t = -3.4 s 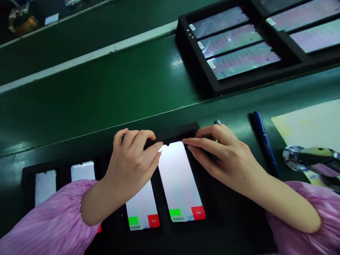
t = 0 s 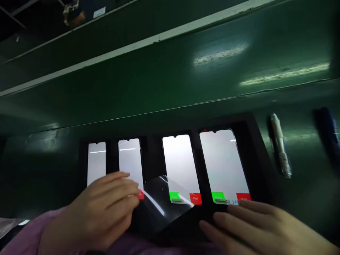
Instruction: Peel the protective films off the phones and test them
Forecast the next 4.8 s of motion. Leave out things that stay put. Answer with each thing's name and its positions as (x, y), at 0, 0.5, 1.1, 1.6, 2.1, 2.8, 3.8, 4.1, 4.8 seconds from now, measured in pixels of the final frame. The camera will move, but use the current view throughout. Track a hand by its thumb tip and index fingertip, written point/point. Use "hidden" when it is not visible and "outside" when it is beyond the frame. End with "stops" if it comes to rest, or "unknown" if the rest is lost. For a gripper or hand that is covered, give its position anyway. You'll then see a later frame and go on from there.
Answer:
clear protective film: (166, 202) (177, 170) (181, 133) (180, 149) (191, 176) stops
clear protective film: (131, 163) (131, 163) (131, 163) (131, 163) (111, 206) (113, 185) (130, 177) (135, 179) (138, 137)
left hand: (130, 198)/(141, 203) (120, 153)/(132, 150) (121, 147)/(123, 141) (121, 192)/(124, 194) (77, 212)/(90, 216) (90, 171)/(95, 177) (94, 149)/(95, 146) (95, 149)/(96, 145) (94, 145)/(96, 143)
right hand: (227, 228)/(203, 222) (200, 203)/(194, 204) (194, 134)/(201, 135) (194, 159)/(199, 160) unknown

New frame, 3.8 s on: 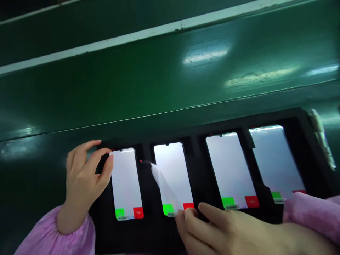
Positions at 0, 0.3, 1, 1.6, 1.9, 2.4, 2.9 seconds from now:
clear protective film: (165, 188) (176, 191) (169, 139) (167, 143) (168, 142) (167, 142) (165, 143)
left hand: (110, 156)/(111, 152) (111, 156)/(113, 152) (111, 152)/(112, 149) (131, 187)/(142, 182) (153, 213)/(168, 210) (127, 193)/(137, 188) (111, 157)/(111, 150)
right hand: (191, 246)/(187, 233) (188, 223)/(188, 224) (186, 144)/(189, 146) (185, 146)/(185, 151) (185, 145)/(183, 149) (185, 145)/(185, 150) (186, 146)/(187, 150)

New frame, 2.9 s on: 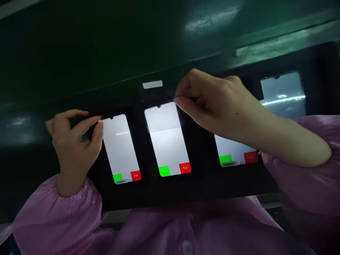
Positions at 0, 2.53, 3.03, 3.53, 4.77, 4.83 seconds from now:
clear protective film: (158, 105) (169, 137) stops
clear protective film: (121, 149) (121, 149) (94, 172) (109, 161) (123, 98) (124, 97)

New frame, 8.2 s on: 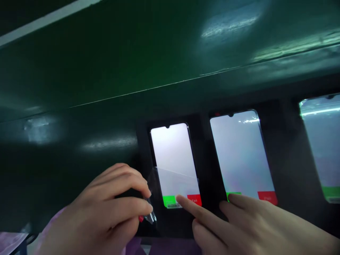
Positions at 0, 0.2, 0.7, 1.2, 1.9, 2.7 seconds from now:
clear protective film: (171, 190) (167, 185) (168, 179) (170, 176) (165, 167) (165, 167)
left hand: (131, 197)/(148, 214) (130, 188)/(147, 200) (142, 173)/(155, 181) (149, 165)/(162, 170) (155, 227)/(162, 220) (226, 218)/(232, 209)
right hand: (210, 233)/(198, 226) (208, 231)/(196, 225) (208, 221)/(202, 225) (209, 187)/(207, 189) outside/(266, 232) outside

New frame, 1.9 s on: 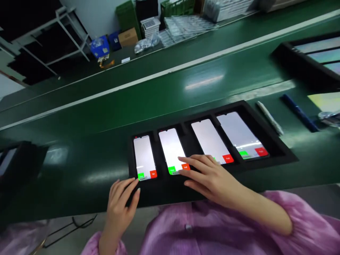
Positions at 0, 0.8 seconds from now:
left hand: (137, 186)/(139, 177) (172, 177)/(172, 169)
right hand: (183, 176)/(179, 171) (277, 161)/(260, 155)

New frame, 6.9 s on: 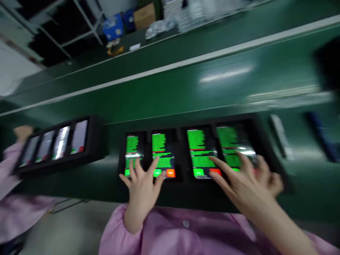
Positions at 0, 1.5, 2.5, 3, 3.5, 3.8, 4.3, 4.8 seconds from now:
left hand: (159, 172)/(155, 157) (149, 154)/(146, 143) (133, 165)/(128, 155) (134, 173)/(129, 161) (136, 180)/(134, 169) stops
right hand: (215, 169)/(214, 156) (223, 152)/(220, 138) unknown

